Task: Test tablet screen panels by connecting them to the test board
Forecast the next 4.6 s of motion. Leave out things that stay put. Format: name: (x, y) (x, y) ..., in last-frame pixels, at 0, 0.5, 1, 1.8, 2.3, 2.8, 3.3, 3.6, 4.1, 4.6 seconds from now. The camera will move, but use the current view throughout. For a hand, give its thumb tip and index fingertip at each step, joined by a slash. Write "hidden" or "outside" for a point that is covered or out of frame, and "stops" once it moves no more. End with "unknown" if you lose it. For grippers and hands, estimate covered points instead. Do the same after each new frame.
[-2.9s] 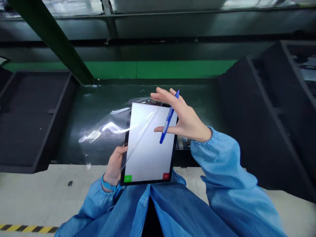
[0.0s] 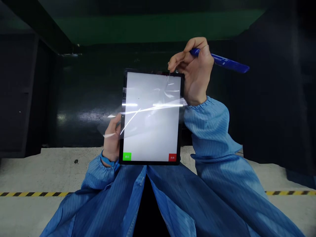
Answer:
black-framed tablet screen panel: (152, 117) (153, 118) (150, 121) (137, 115) (127, 115) (127, 113) (129, 138) (126, 133) (127, 124) (127, 123)
blue marker pen: (220, 61) hidden hidden (150, 129) (199, 116) (195, 117) (193, 120) (176, 103) (174, 114) (167, 119)
clear protective film: (146, 109) hidden hidden (136, 113) (127, 113) (127, 111) hidden hidden hidden hidden
orange flex cable: hidden hidden hidden hidden (164, 114) (164, 114) (167, 112) (163, 106) (155, 110) (149, 115)
left hand: (121, 115)/(125, 113) (124, 117)/(132, 120) (121, 119)/(130, 121) (112, 113)/(119, 114) (109, 120)/(106, 118) (112, 116)/(115, 117) (105, 128)/(120, 115) (108, 119)/(123, 112) (126, 109)/(132, 95) (150, 113)/(143, 117)

